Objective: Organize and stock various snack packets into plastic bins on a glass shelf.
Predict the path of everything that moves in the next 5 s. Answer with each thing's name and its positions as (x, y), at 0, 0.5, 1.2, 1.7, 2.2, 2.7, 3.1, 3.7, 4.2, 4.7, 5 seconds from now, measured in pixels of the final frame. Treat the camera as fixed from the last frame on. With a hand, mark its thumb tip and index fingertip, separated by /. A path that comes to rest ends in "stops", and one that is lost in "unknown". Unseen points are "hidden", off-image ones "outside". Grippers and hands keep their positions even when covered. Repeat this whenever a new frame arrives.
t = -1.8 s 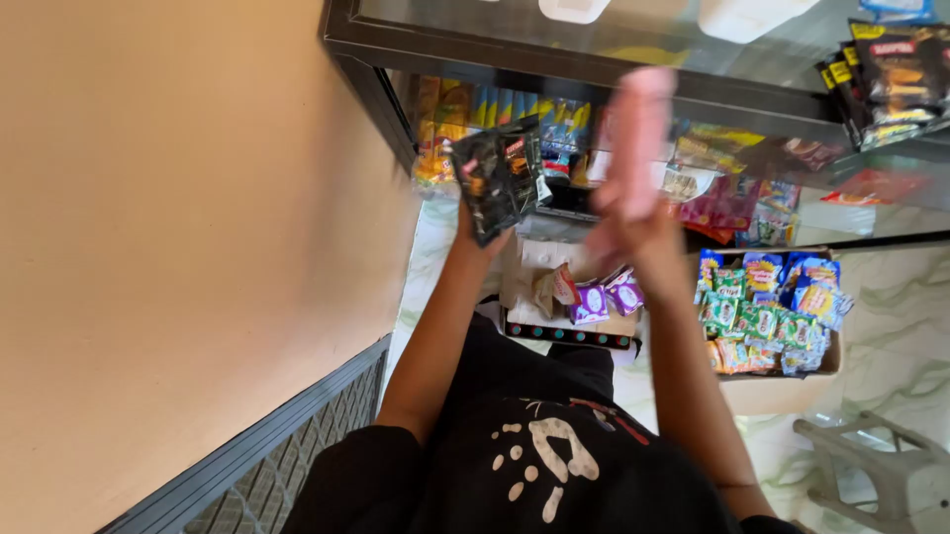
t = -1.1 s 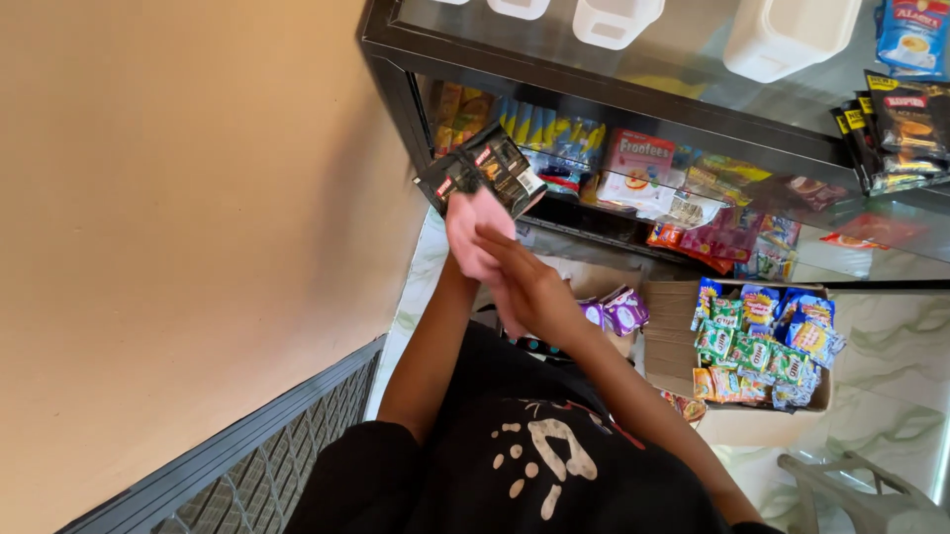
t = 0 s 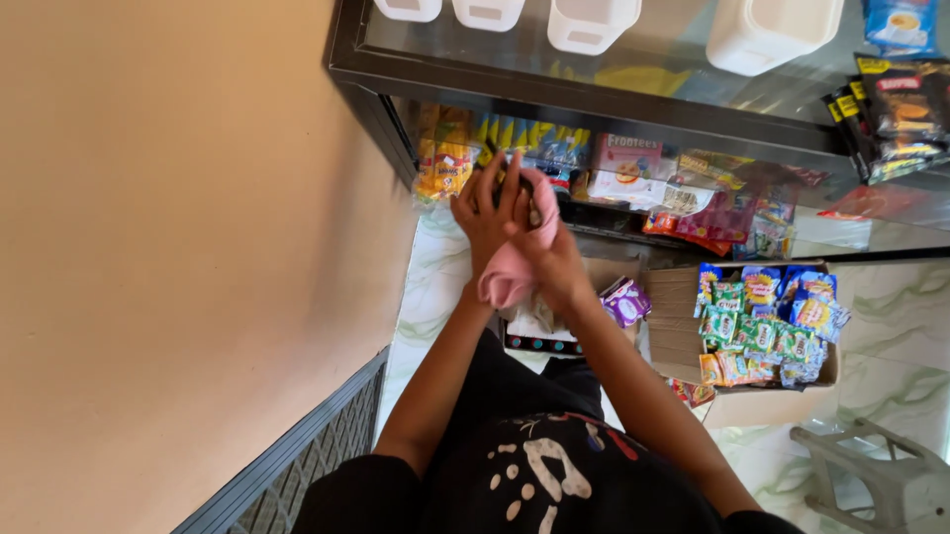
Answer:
pink cloth: (522, 237) (565, 223) (545, 183) (620, 97) (619, 63) (689, 85) stops
black Kopiko twin sachet: (520, 196) (497, 239) (556, 225) (538, 193) (494, 202) (550, 211) (602, 227) (647, 254) (636, 299) (527, 248) (505, 219)
left hand: (525, 191)/(515, 157) (461, 183)/(512, 165) (533, 176)/(547, 180) (545, 168)/(578, 157) (509, 182)/(532, 167) (533, 164)/(539, 158) (581, 232)/(571, 188) (624, 272)/(626, 248) (602, 305)/(606, 285) (505, 260)/(512, 236) (489, 231)/(495, 209)
right hand: (510, 228)/(521, 195) (555, 206)/(561, 194) (566, 199)/(545, 204) (642, 110)/(650, 69) (614, 82)/(625, 44) (558, 219)/(571, 186) (627, 220)/(611, 209) (648, 249)/(640, 251) (657, 261)/(645, 253) (572, 202)/(559, 217) (522, 211)/(520, 203)

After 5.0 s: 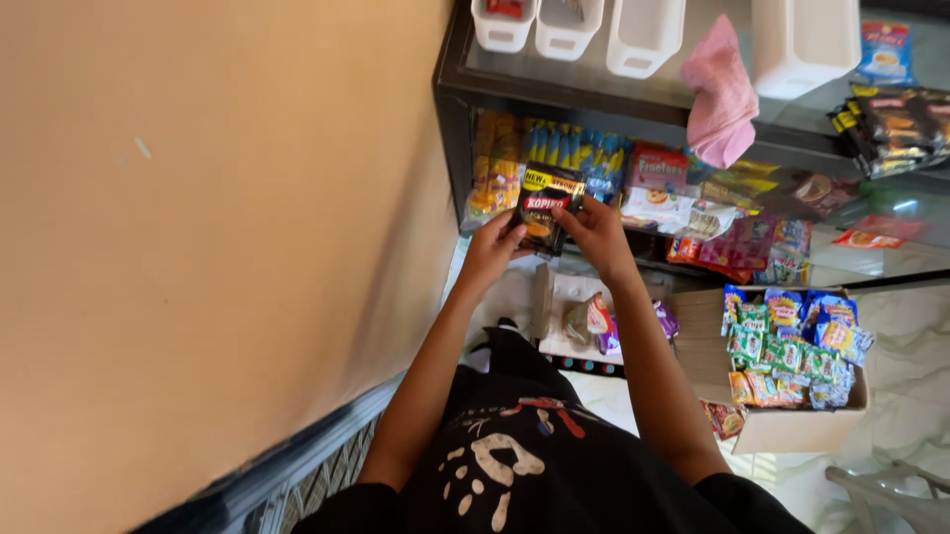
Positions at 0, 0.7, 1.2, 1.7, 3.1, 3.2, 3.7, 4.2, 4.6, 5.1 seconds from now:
black Kopiko twin sachet: (546, 208) outside outside stops
stack of black Kopiko sachets: (895, 129) (895, 129) (895, 129) (895, 129) (895, 129) (895, 129) (895, 129) (786, 152) (823, 110) (892, 16)
white plastic bin: (644, 36) (644, 36) (612, 20) (615, 17) (581, 34) stops
stack of white plastic bins: (805, 44) (805, 44) (805, 44) (805, 44) (805, 44) (805, 44) (805, 44) (805, 44) (752, 20) (844, 16)
left hand: (524, 226)/(530, 208) (620, 118)/(641, 76) (604, 99)/(626, 53) (600, 94)/(630, 56) (717, 127)/(756, 98) (719, 144)/(757, 115) (663, 144)/(688, 125) (699, 161)/(741, 137) (696, 133)/(714, 106) (738, 181)/(785, 154)
right hand: (558, 207)/(555, 201) outside outside outside (835, 65)/(849, 37) (786, 101)/(797, 68) (757, 109)/(797, 70) (753, 204)/(766, 135) (822, 169)/(858, 83) (910, 82)/outside

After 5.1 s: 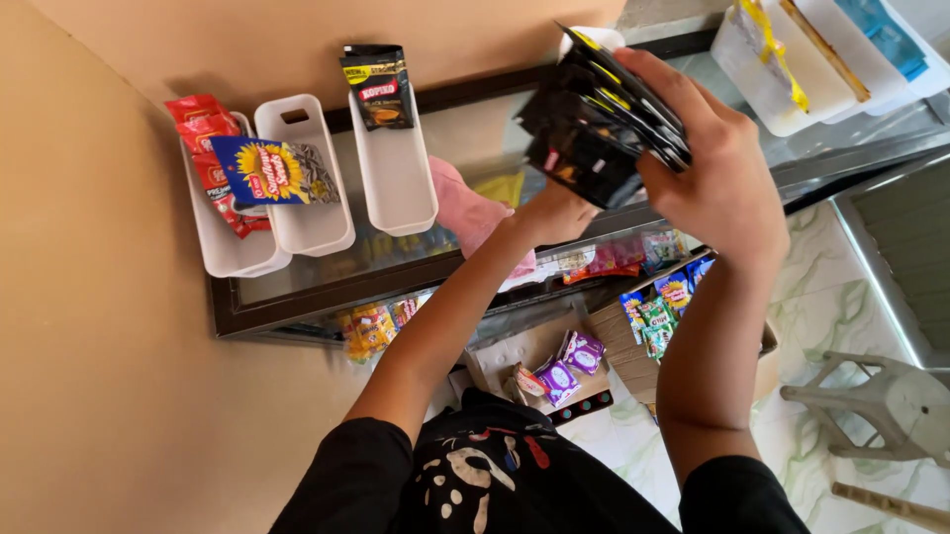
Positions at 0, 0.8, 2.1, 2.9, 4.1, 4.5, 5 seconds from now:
pink cloth: (475, 215) (403, 209) (361, 176) (283, 243) (423, 162) (432, 163) (509, 130)
stack of black Kopiko sachets: (601, 122) (460, 133) (436, 126) stops
stack of white plastic bins: (591, 44) (575, 93) stops
left hand: (588, 203)/(614, 166) (498, 267)/(486, 222) (401, 183)/(402, 156) (363, 210)/(335, 167) (411, 137)/(476, 122) (386, 149)/(477, 127) (474, 169)/(470, 128)
right hand: (658, 153)/(633, 60) (462, 207)/(453, 159) (539, 149)/(545, 127) (412, 152)/(412, 160) (477, 134)/(463, 116) (494, 156)/(534, 68) (576, 119)/(552, 105)

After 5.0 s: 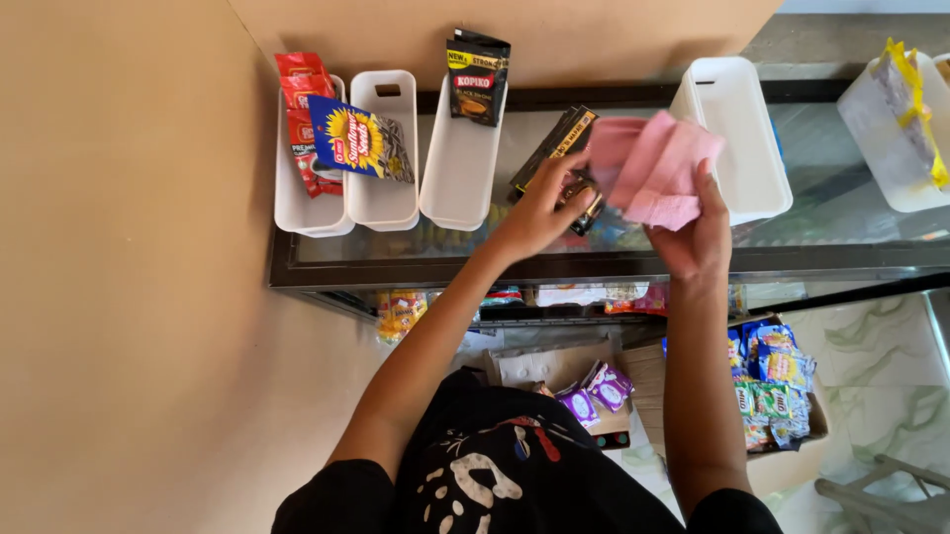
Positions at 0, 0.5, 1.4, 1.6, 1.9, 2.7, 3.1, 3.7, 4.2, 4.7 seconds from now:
pink cloth: (653, 169) (608, 191) (644, 201) (661, 187) (541, 230) (577, 192) (553, 243) (637, 232) (517, 225) (520, 227)
black Kopiko twin sachet: hidden (559, 171) (557, 207) (554, 215) (561, 183) (534, 215) (569, 212) (533, 209) hidden hidden
left hand: (582, 193)/(584, 153) (566, 244)/(574, 195) (542, 258)/(556, 244) (549, 279)/(557, 251) (533, 312)/(536, 281) (532, 304)/(558, 262) (533, 300)/(552, 274) (516, 202)/(541, 205) (494, 226)/(537, 221) (514, 233)/(539, 224)
right hand: (698, 170)/(672, 150) (626, 223)/(634, 162) (653, 201)/(668, 172) (669, 190)/(690, 163) (518, 285)/(519, 240) (567, 209)/(572, 168) (568, 273)/(553, 254) (653, 242)/(656, 225) (503, 252)/(519, 215) (508, 249)/(522, 217)

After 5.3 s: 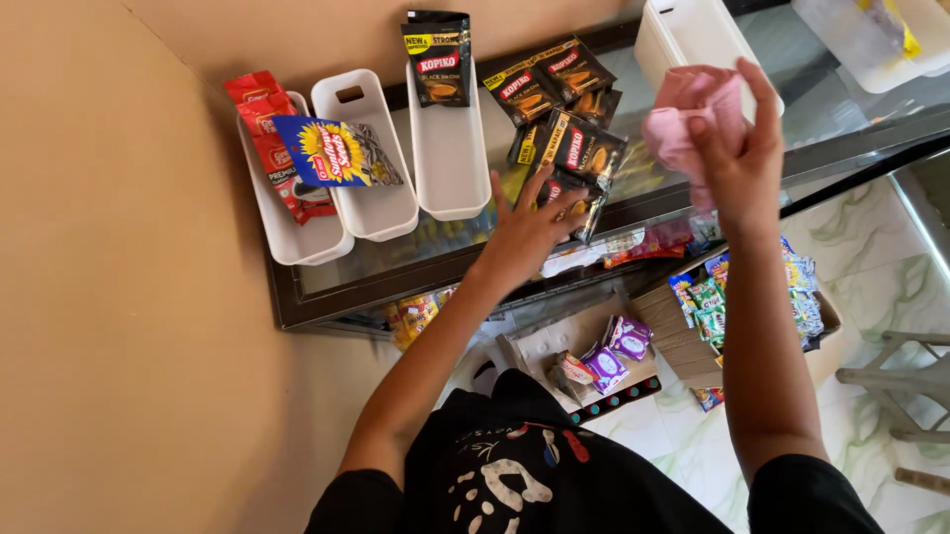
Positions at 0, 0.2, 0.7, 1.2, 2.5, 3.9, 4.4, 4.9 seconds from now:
pink cloth: (698, 126) (578, 169) (573, 162) (625, 121) (626, 144) stops
stack of black Kopiko sachets: (552, 92) (552, 92) (552, 92) (552, 92) (552, 92) (552, 92) (528, 92) (540, 102)
black Kopiko twin sachet: (573, 172) (563, 168) (549, 173) (557, 182) (409, 195) (353, 58) (391, 80) (391, 80)
white plastic bin: (450, 142) (450, 142) (450, 142) (450, 142) (450, 142) (406, 118) (412, 134) (412, 134)
left hand: (553, 233)/(588, 216) (571, 283)/(570, 234) (546, 264)/(567, 225) (544, 224)/(554, 214) (467, 164)/(439, 120) (472, 193)/(468, 141) (553, 216)/(570, 173) (539, 186)/(503, 141)
right hand: (695, 120)/(735, 69) (568, 202)/(575, 166) (588, 180)/(567, 146) (625, 137)/(653, 102) (496, 138)/(490, 109) (415, 58)/outside (520, 122)/(525, 92) (509, 152)/(508, 95)

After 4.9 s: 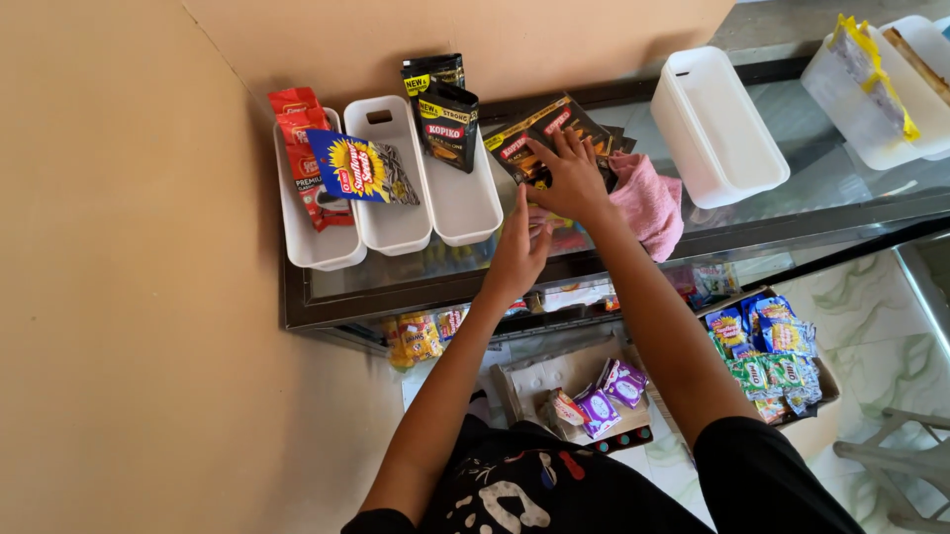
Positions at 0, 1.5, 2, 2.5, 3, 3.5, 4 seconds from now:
pink cloth: (649, 205) (528, 216) (551, 197) (606, 189) (628, 181) (528, 202) (528, 240)
black Kopiko twin sachet: (543, 139) (584, 209) (573, 206) (589, 193) (554, 225) (524, 235) (536, 200)
left hand: (550, 227)/(521, 182) (502, 215)/(517, 204) (536, 246)/(522, 191) (529, 234)/(557, 186) (522, 284)/(547, 249) (524, 282)/(521, 273) (516, 280)/(517, 263)
right hand: (525, 192)/(529, 141) (520, 252)/(510, 205) (550, 226)/(559, 179) (609, 207)/(608, 179) (634, 207)/(628, 181) (534, 211)/(523, 193) (538, 257)/(525, 242)

